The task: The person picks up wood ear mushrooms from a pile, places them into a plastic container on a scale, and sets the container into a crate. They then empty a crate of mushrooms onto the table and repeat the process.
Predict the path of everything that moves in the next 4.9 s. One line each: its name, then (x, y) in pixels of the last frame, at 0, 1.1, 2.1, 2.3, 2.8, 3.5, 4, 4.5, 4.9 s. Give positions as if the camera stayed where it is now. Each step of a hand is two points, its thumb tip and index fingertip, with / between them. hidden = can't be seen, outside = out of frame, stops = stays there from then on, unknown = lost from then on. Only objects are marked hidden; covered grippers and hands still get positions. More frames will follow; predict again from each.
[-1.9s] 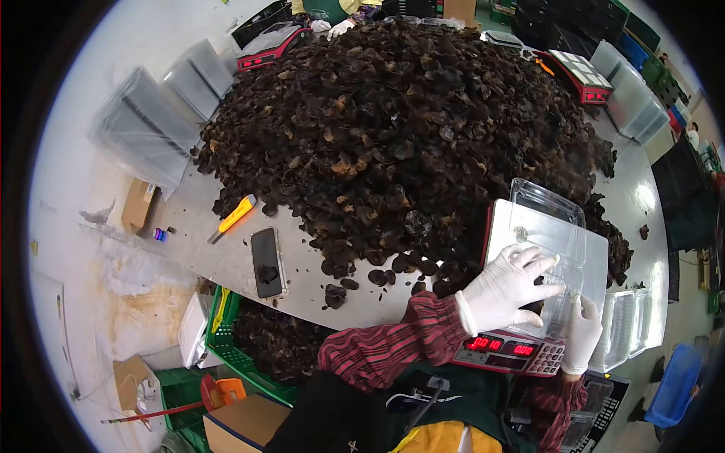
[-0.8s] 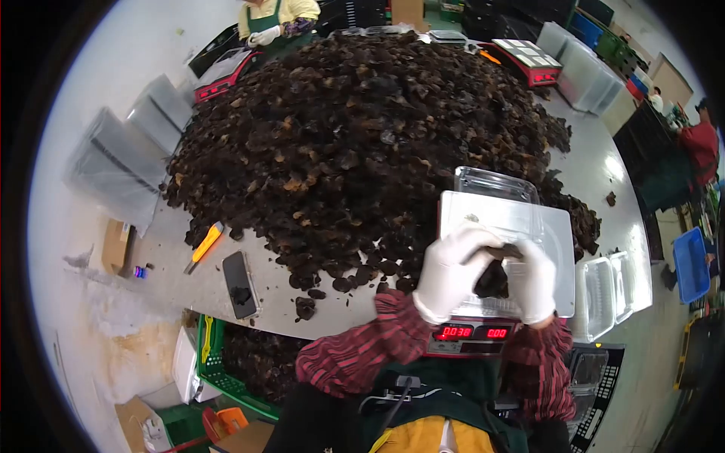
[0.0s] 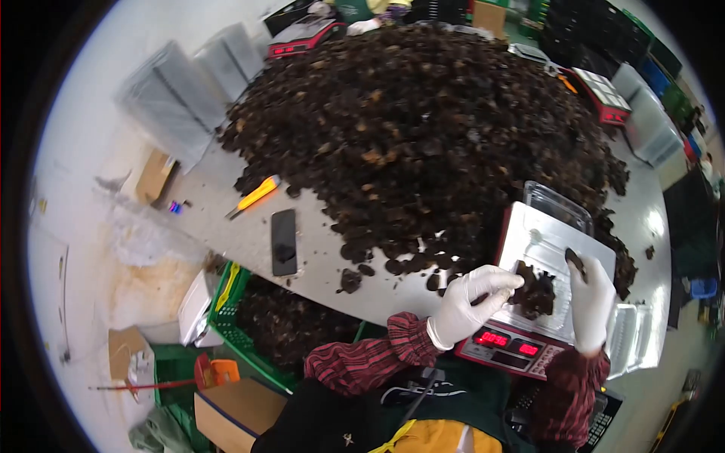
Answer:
handful of dark wood ear mushrooms: hidden hidden hidden hidden hidden (408, 285) (411, 252) (561, 291) (541, 289)
left hand: (503, 299)/(516, 283) (327, 249)/(332, 244) (430, 261)/(432, 243) (427, 296)/(435, 285) (434, 296)/(436, 273) (433, 314)/(439, 290) (439, 250)/(439, 243) (559, 315)/(579, 290) (409, 245)/(418, 231)
right hand: (561, 272)/(565, 260) (618, 326)/(611, 318) (595, 331)/(601, 324) (599, 331)/(602, 324) (596, 318)/(600, 312) (587, 317)/(597, 307) (560, 276)/(569, 279) (596, 297)/(594, 292) (592, 308)/(592, 305)

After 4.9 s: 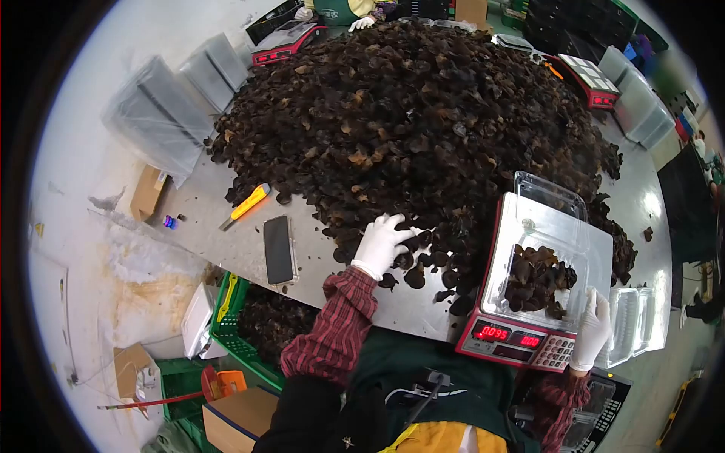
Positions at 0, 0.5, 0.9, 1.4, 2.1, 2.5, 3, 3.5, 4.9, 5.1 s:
handful of dark wood ear mushrooms: (406, 240) (531, 258) (529, 264) hidden hidden hidden hidden hidden hidden hidden
small clump of wood ear mushrooms: (346, 283) (346, 283) (346, 283) (346, 283) (345, 279) (409, 269) (561, 275) hidden hidden hidden
left hand: (402, 244)/(410, 230) (520, 258)/(537, 247) (479, 266)/(492, 249) (350, 248)/(351, 239) (364, 281)/(361, 274) (416, 278)/(418, 265) (550, 294)/(562, 284) (529, 289)/(557, 254) (515, 252)/(523, 246) (509, 258)/(520, 247)
right hand: (592, 296)/(592, 292) (574, 296)/(573, 297) (574, 299)/(569, 298) (576, 297)/(572, 296) (580, 295)/(576, 294) (581, 298)/(580, 296) (570, 300)/(576, 293) (577, 303)/(585, 295) (580, 288)/(583, 295) (599, 292)/(599, 294)

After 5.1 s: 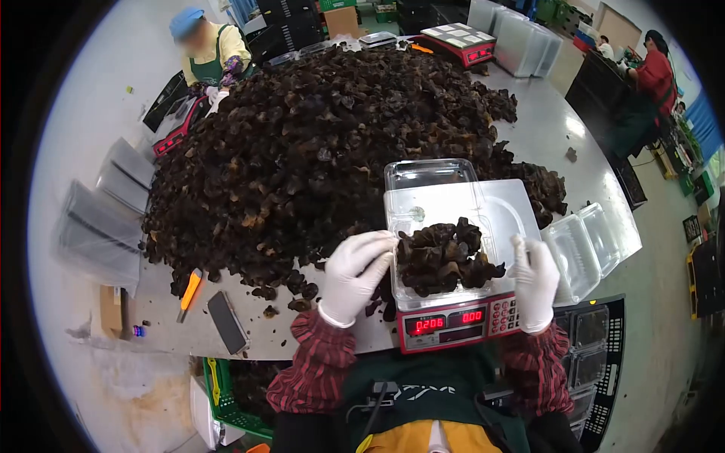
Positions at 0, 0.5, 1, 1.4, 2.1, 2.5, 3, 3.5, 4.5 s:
clear plastic clamshell container: (438, 236) (438, 236) (438, 236) (438, 236) (447, 245) (443, 262) (565, 319) (554, 343) hidden
left hand: (391, 258)/(395, 244) (393, 233)/(395, 221) (350, 234)/(352, 227) (357, 265)/(354, 259) (378, 222)/(379, 203) (398, 296)/(389, 272) (448, 320)/(448, 292) (382, 296)/(392, 289) (333, 294)/(338, 273)
right hand: (511, 246)/(513, 246) (494, 259)/(499, 255) (527, 253)/(525, 245) (522, 262)/(518, 257) (521, 257)/(489, 264) (491, 281)/(485, 260) (604, 325)/(600, 307) (571, 345)/(566, 349) (555, 262)/(563, 269)

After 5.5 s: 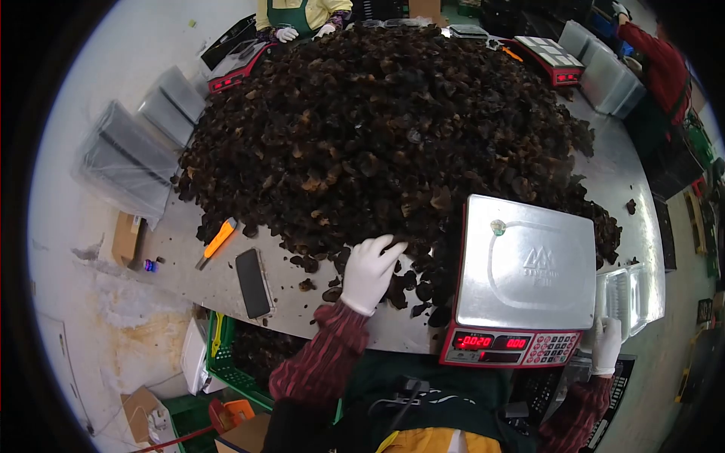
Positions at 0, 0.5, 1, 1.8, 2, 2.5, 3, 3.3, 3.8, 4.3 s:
clear plastic clamshell container: (618, 300) (651, 304) (550, 269) (545, 262) (538, 260) (531, 253) stops
few wood ear mushroom pieces: hidden hidden hidden (384, 265) (382, 269) (535, 262) (530, 280) (530, 280) (530, 280) hidden
handful of dark wood ear mushrooms: hidden hidden hidden hidden hidden hidden (370, 290) (370, 290) (363, 269) (550, 282)
left hand: (395, 260)/(402, 244) (406, 225)/(406, 216) (303, 322)/(299, 318) (394, 288)/(397, 278) (384, 264)/(383, 259) (532, 299)/(544, 265) (383, 318)/(380, 308) (392, 317)/(386, 282) (369, 267)/(369, 256) (542, 319)/(562, 285)
right hand: (599, 320)/(601, 323) (633, 318)/(631, 328) (557, 334)/(576, 322) (575, 304)/(581, 296) (575, 301)/(579, 293) (566, 288)/(569, 281) (571, 291)/(574, 284) (574, 292)/(576, 286) (569, 295)/(577, 285) (570, 286)/(570, 275)

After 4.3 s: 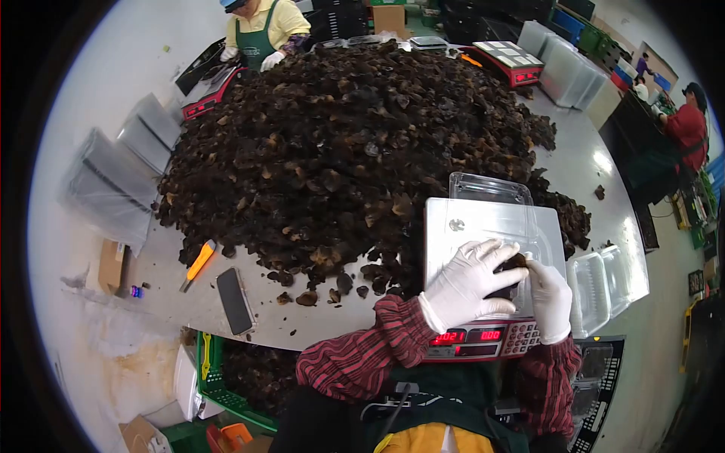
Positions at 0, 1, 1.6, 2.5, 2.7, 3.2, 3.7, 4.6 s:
handful of dark wood ear mushrooms: (510, 270) (490, 278) (490, 278) (490, 278) (490, 278) hidden hidden hidden
handful of dark wood ear mushrooms: hidden hidden hidden (399, 254) (468, 248) (463, 262) (463, 262) hidden
left hand: (506, 306)/(521, 271) (333, 283)/(335, 264) (317, 328)/(316, 299) (395, 259)/(398, 245) (468, 270)/(479, 251) (361, 269)/(361, 246) (357, 266)/(352, 250) (365, 242)/(367, 227)
right hand: (535, 273)/(533, 262) (545, 279)/(546, 271) (550, 279)/(551, 270) (537, 286)/(535, 281) (531, 280)/(530, 279) (532, 282)/(533, 278) (470, 273)/(490, 263) (458, 239)/(464, 235)

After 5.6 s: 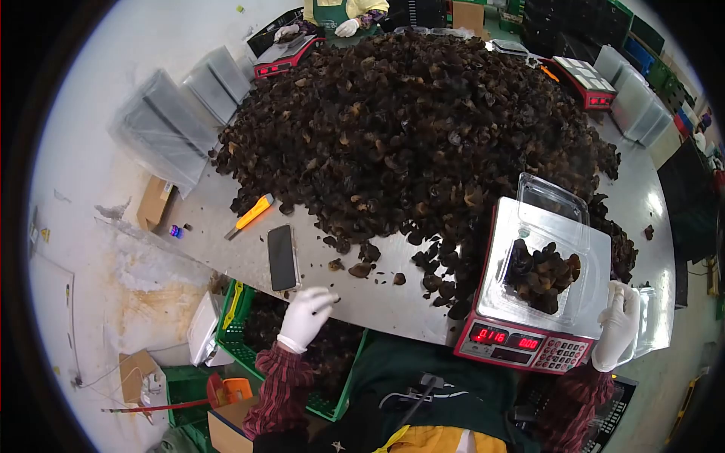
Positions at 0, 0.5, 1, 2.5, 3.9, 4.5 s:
left hand: (333, 307)/(338, 298) (403, 262)/(416, 250) (492, 248)/(497, 236) (396, 246)/(407, 229) (547, 283)/(563, 263) (429, 219)/(430, 216)
right hand: (619, 288)/(613, 283) (600, 310)/(596, 306) (578, 299)/(584, 292) (576, 212)/(585, 215) (562, 305)/(579, 300) (586, 303)/(589, 300)

